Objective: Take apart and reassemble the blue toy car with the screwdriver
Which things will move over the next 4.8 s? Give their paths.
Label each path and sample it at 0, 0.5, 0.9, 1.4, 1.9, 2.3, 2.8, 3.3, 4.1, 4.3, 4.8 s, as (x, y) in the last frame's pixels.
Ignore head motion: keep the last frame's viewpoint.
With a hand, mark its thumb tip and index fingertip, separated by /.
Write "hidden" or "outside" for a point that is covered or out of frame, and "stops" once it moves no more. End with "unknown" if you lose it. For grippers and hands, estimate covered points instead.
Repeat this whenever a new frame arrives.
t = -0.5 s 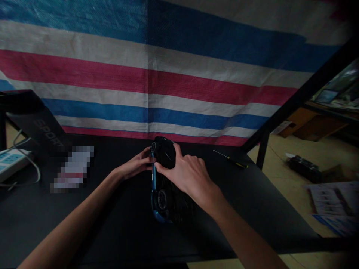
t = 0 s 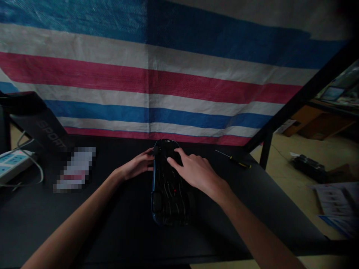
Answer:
small black screwdriver: hidden (206, 173) (206, 173) (206, 173) (206, 173) (206, 173) (206, 173) (206, 173) (201, 155) stops
right hand: (170, 159)/(176, 152) (182, 162)/(178, 150) (197, 175)/(198, 176) (196, 176)/(197, 178) (188, 169)/(188, 172) (185, 169)/(185, 172) (183, 167)/(186, 170) (194, 157)/(193, 158) (201, 157)/(206, 149) (199, 159)/(204, 150) (198, 161)/(199, 153)

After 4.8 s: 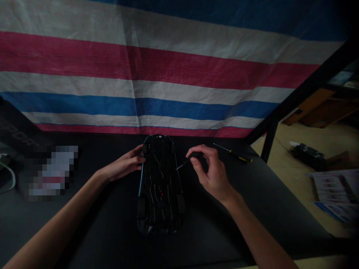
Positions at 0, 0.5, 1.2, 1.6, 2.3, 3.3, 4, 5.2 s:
right hand: (191, 161)/(191, 152) (182, 154)/(177, 157) (180, 156)/(180, 158) (181, 157)/(181, 158) (181, 157)/(176, 155) (177, 157)/(177, 157) (179, 157)/(177, 158) (178, 158)/(183, 155)

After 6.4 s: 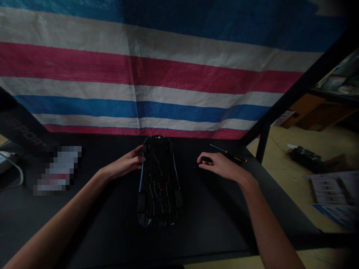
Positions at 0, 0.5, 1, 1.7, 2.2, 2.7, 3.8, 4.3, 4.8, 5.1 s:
small black screwdriver: (205, 160) (203, 163) (201, 159) (152, 161) (151, 156) (154, 148) (147, 154) stops
tiny metal screw: (194, 167) (194, 168) (188, 162) (140, 168) hidden hidden hidden hidden hidden hidden
right hand: (198, 165)/(198, 164) (194, 168)/(193, 168) (189, 165)/(189, 166) (142, 169)/(141, 172) (143, 161)/(140, 163) (141, 150)/(144, 153) (138, 157)/(139, 158) (138, 157)/(139, 158) (142, 155)/(142, 155) (142, 155)/(140, 151)

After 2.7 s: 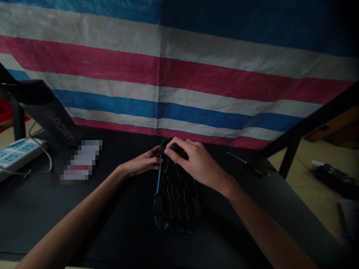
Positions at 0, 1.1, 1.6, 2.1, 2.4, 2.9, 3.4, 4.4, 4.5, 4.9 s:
small black screwdriver: (177, 150) (170, 156) (169, 156) (172, 157) (169, 155) (169, 159) (163, 164) (166, 160) (165, 161) (165, 165)
right hand: (165, 151)/(165, 154) (161, 157)/(161, 159) (160, 157)/(161, 159) (164, 156)/(163, 156) (164, 156)/(161, 151) (162, 160)/(157, 155) (157, 163)/(152, 159) (159, 163)/(153, 156) (157, 163)/(155, 158) (155, 164)/(154, 161)

